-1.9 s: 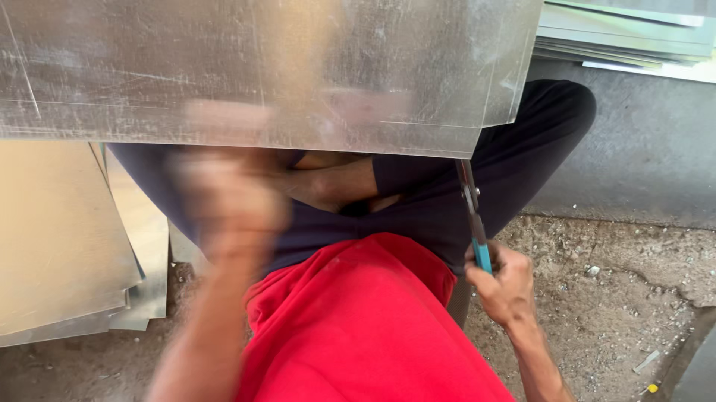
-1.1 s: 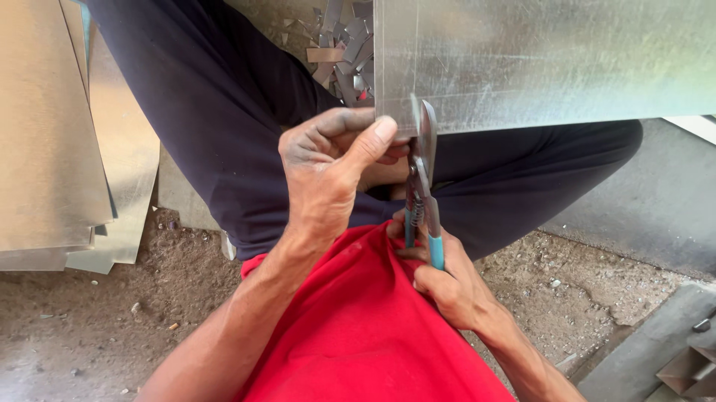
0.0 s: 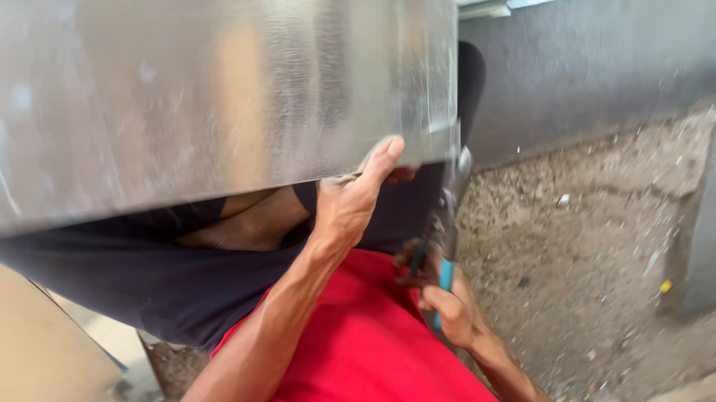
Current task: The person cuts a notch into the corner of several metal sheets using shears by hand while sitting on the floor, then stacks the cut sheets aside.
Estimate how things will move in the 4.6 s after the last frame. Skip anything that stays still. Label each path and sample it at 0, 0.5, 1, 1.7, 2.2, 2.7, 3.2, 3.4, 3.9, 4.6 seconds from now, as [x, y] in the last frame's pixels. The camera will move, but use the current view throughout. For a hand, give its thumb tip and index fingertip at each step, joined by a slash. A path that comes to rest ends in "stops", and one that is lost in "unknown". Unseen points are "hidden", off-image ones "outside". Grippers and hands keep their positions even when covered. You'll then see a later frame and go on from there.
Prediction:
teal-handled metal shears: [446, 229] [445, 200] [441, 207] [393, 213] [393, 213] [393, 213] [393, 213] [393, 213] [379, 229] [329, 219]
thin metal sheet: [229, 95] [251, 104] [230, 93] [194, 67] [194, 74] [135, 178] outside [10, 345] stops
left hand: [394, 144]/[398, 138] [429, 144]/[427, 133] [419, 138]/[419, 140] [317, 151]/[315, 129] [221, 152]/[212, 139] [136, 331]/[116, 328] outside outside unknown
right hand: [429, 294]/[406, 251] [437, 269]/[424, 247] [460, 246]/[463, 234] [423, 131]/[424, 127] [444, 140]/[431, 124] [285, 228]/[281, 205] outside/[94, 386] [178, 303]/[181, 290] [399, 280]/[424, 241] [374, 289]/[341, 252]

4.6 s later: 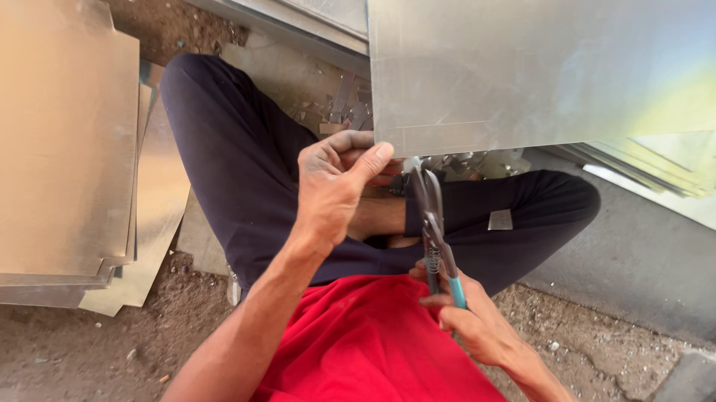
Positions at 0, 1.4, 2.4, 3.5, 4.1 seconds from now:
teal-handled metal shears: [434, 232] [485, 263] [507, 255] [450, 244] [432, 227]
thin metal sheet: [543, 69] [394, 84] [339, 93] [531, 101] [538, 121]
left hand: [388, 147]/[388, 142] [445, 152]/[442, 181] [537, 200]/[527, 195] [390, 158]/[395, 151] [402, 164]/[403, 159]
right hand: [449, 311]/[425, 265] [492, 322]/[466, 299] [501, 309]/[502, 293] [455, 324]/[429, 288] [434, 299]/[418, 269]

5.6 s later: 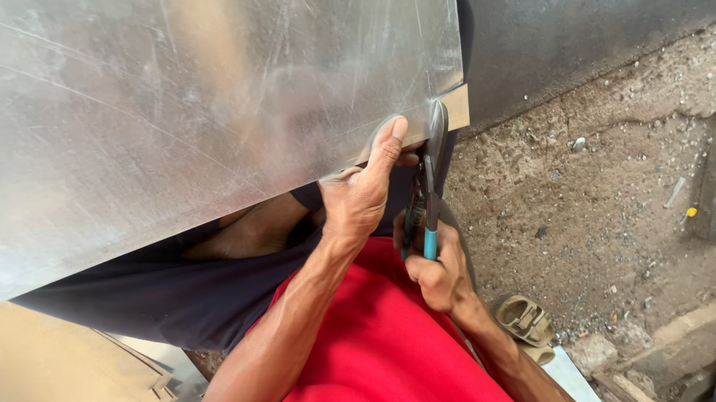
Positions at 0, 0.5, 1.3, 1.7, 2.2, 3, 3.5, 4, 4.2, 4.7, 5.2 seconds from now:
teal-handled metal shears: [428, 184] [477, 188] [391, 188] [288, 237] [265, 232] [380, 225] [401, 182] [409, 182] [409, 177] [432, 185] [371, 213]
thin metal sheet: [224, 106] [181, 93] [84, 140] [75, 131] [63, 153] [122, 133] [164, 136] [165, 129] [164, 134] [66, 159] [178, 107]
left hand: [400, 132]/[398, 119] [435, 99]/[430, 89] outside/[24, 321] [94, 293]/[100, 275] [97, 289]/[104, 271] [171, 199]/[214, 220] [347, 133]/[354, 120] [357, 135]/[356, 118] [359, 136]/[357, 121] [340, 154]/[341, 140] [101, 274]/[109, 256]
right hand: [415, 259]/[402, 237] [470, 246]/[470, 239] [397, 263]/[386, 259] [319, 331]/[285, 298] [286, 326]/[260, 294] [397, 289]/[371, 268] [399, 272]/[379, 221] [408, 264]/[397, 245] [406, 248]/[404, 234] [417, 259]/[415, 251] [378, 279]/[370, 270]

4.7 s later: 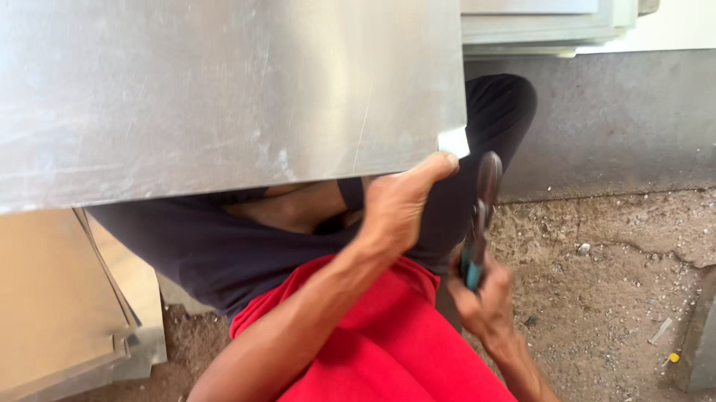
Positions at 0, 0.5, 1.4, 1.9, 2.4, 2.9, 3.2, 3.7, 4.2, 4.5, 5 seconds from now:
teal-handled metal shears: [481, 221] [414, 232] [366, 216] [431, 241] [473, 215] [475, 212] [476, 218] [424, 234] stops
thin metal sheet: [235, 92] [370, 72] [359, 81] [349, 89] [342, 84] [341, 92] [322, 78] [261, 28] [215, 75] outside outside
left hand: [446, 157]/[440, 150] [220, 191]/[226, 180] [271, 180]/[275, 174] [329, 139]/[335, 180] [477, 147]/[476, 139] [481, 150]/[477, 140] [462, 150]/[458, 143] [440, 157]/[422, 146] [159, 215]/[159, 223] [13, 359]/[23, 352] [56, 364]/[51, 363]
right hand: [457, 279]/[455, 272] [415, 288]/[406, 279] [378, 284]/[372, 273] [443, 302]/[420, 282] [449, 275]/[443, 227] [451, 270]/[441, 246] [473, 259]/[478, 247] [454, 225]/[464, 207] [387, 182]/[392, 171] [168, 277]/[185, 276] [104, 310]/[110, 302]

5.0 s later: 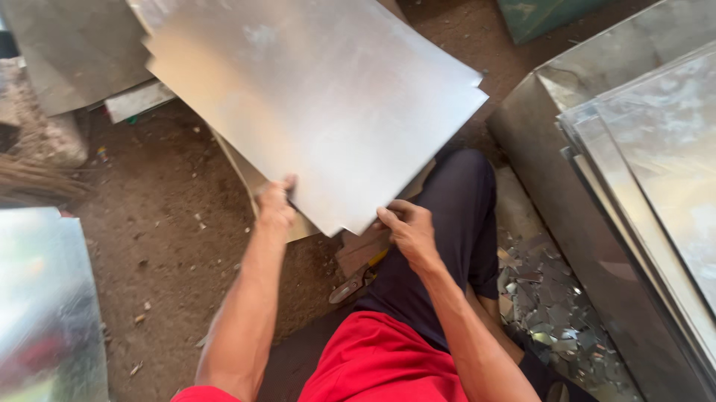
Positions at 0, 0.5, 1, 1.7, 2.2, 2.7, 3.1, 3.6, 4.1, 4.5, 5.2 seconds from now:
teal-handled metal shears: [556, 393] [556, 393] outside outside outside outside outside outside outside outside outside
thin metal sheet: [313, 100] [403, 153] stops
thin metal sheet: [666, 168] [666, 168] outside outside outside outside outside outside [701, 304] [705, 303] [613, 220]
left hand: [287, 172]/[283, 167] [515, 183]/[519, 166] [689, 256]/[653, 215] [632, 248]/[610, 251] [669, 346]/[663, 339] [669, 349]/[665, 344] [686, 336]/[661, 336] [708, 360]/[674, 382] outside outside [577, 236]/[580, 239]
right hand: [381, 213]/[379, 209] [541, 377]/[551, 377] outside outside outside outside outside outside outside outside outside

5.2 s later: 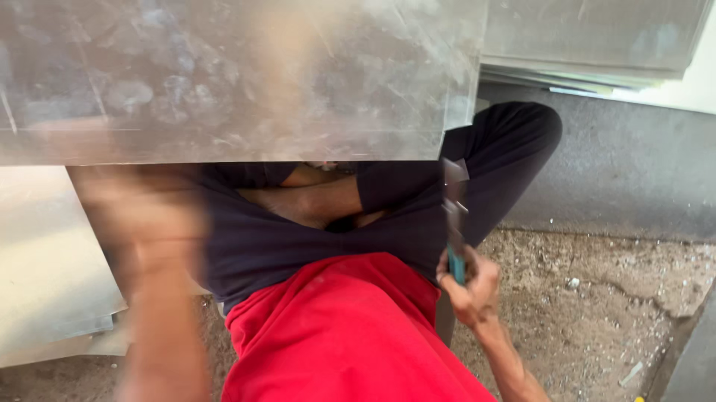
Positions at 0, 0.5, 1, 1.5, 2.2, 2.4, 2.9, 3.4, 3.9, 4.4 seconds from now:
teal-handled metal shears: [454, 223] [388, 220] [383, 202] [413, 220] [500, 240] [498, 240] [485, 247] [473, 251] [462, 230] [386, 217]
thin metal sheet: [241, 80] [431, 69] [405, 77] [434, 64] [433, 80] [435, 84] [423, 60] [368, 35] [420, 24] [433, 67]
left hand: [187, 146]/[210, 138] [315, 154]/[320, 148] [311, 158]/[319, 151] [314, 87]/[329, 124] [519, 179]/[517, 170] [524, 182]/[519, 172] [537, 161]/[516, 144] [368, 92]/[387, 100] [133, 84]/[162, 83] [326, 167]/[330, 161]
right hand: [446, 272]/[443, 262] [399, 302]/[373, 260] [395, 275]/[379, 254] [435, 276]/[420, 261] [467, 300]/[466, 246] [465, 295]/[462, 255] [494, 301]/[498, 288] [459, 290]/[455, 287] [442, 286]/[432, 278] [398, 304]/[374, 255]

